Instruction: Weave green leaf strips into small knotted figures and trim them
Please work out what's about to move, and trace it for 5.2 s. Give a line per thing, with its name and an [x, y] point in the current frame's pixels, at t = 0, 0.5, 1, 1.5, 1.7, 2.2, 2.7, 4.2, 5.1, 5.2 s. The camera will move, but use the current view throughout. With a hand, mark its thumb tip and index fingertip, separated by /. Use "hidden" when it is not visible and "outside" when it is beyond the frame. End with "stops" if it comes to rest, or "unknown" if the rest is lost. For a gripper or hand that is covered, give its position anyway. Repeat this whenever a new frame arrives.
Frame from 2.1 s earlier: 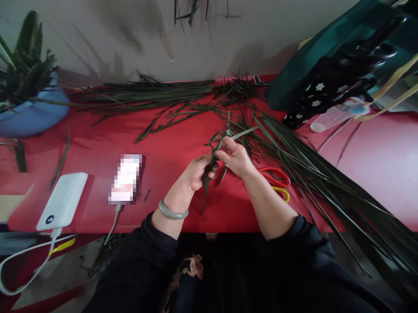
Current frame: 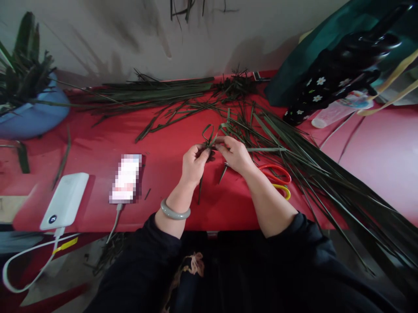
left hand: [211, 148]/[210, 149] [211, 151]/[212, 152] [210, 155]/[212, 152] [212, 154]/[213, 151] [213, 154]/[213, 151] [211, 153]/[212, 151] [214, 156]/[217, 154] [212, 155]/[215, 152] stops
right hand: [217, 146]/[212, 143] [219, 138]/[222, 145] [215, 145]/[216, 144] [218, 140]/[221, 148] [217, 140]/[221, 148] [220, 137]/[221, 147] [223, 141]/[223, 145] [220, 146]/[216, 148] [221, 144]/[216, 142] [223, 143]/[217, 139]

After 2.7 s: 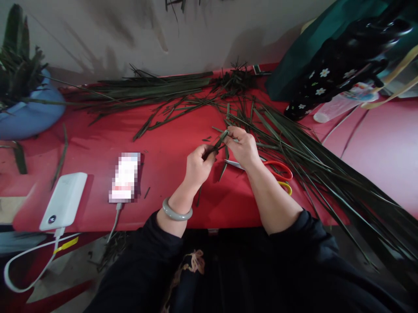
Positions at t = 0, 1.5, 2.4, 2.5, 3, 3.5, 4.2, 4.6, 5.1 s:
right hand: [223, 137]/[222, 141] [219, 143]/[216, 146] [220, 141]/[215, 139] [222, 140]/[217, 135] [216, 144]/[210, 144] [216, 147]/[209, 145] [217, 142]/[212, 136] [220, 143]/[215, 140] [219, 142]/[214, 135]

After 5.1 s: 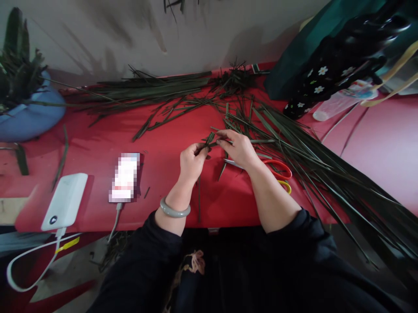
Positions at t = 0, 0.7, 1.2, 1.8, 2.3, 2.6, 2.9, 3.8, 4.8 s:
right hand: [218, 142]/[213, 135] [218, 140]/[216, 142] [214, 146]/[212, 150] [212, 147]/[210, 146] [215, 148]/[207, 143] [220, 144]/[212, 140] [226, 137]/[218, 134] [216, 139]/[215, 144] [214, 145]/[211, 144]

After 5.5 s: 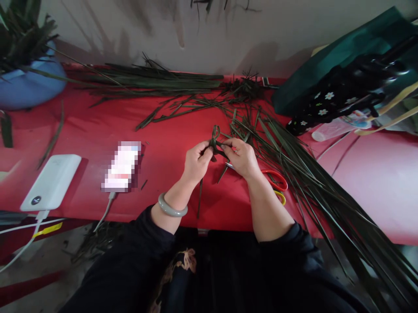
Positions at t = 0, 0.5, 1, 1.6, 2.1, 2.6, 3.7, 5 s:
right hand: [222, 146]/[219, 147] [221, 147]/[219, 149] [222, 149]/[218, 149] [226, 154]/[213, 150] [220, 152]/[217, 155] [220, 149]/[224, 157] [226, 147]/[222, 146] [223, 149]/[222, 148]

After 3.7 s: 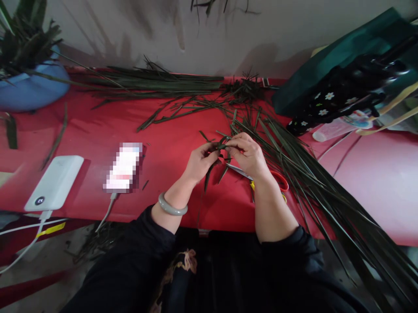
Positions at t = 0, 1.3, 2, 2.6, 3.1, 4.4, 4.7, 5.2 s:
woven green leaf figure: [218, 148] [218, 147] [217, 147] [217, 146] [227, 159] [210, 145] [210, 146] [214, 146]
left hand: [219, 152]/[222, 148] [218, 148]/[217, 149] [217, 147]/[216, 141] [220, 148]/[217, 142] [229, 165]/[228, 155] [210, 144]/[212, 141] [210, 143]/[211, 141] [218, 147]/[216, 144]
right hand: [226, 147]/[222, 147] [223, 150]/[222, 149] [225, 149]/[222, 145] [222, 150]/[219, 150] [226, 141]/[219, 151] [225, 147]/[216, 140] [222, 151]/[213, 151] [223, 149]/[218, 135]

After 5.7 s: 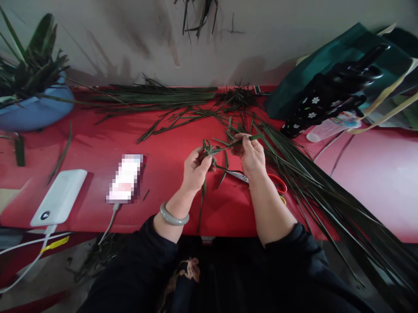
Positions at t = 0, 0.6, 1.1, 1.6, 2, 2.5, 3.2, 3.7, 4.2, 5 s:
left hand: [212, 155]/[211, 149] [223, 163]/[221, 155] [214, 155]/[214, 156] [218, 158]/[213, 155] [218, 161]/[214, 154] [218, 161]/[214, 154] [218, 160]/[214, 153] [214, 160]/[213, 151] stops
right hand: [246, 133]/[237, 137] [248, 133]/[242, 141] [247, 134]/[254, 127] [220, 153]/[215, 155] [220, 153]/[216, 156] [224, 149]/[221, 151] [222, 157]/[212, 154] [220, 156]/[218, 159] [221, 158]/[215, 158] [220, 157]/[213, 155]

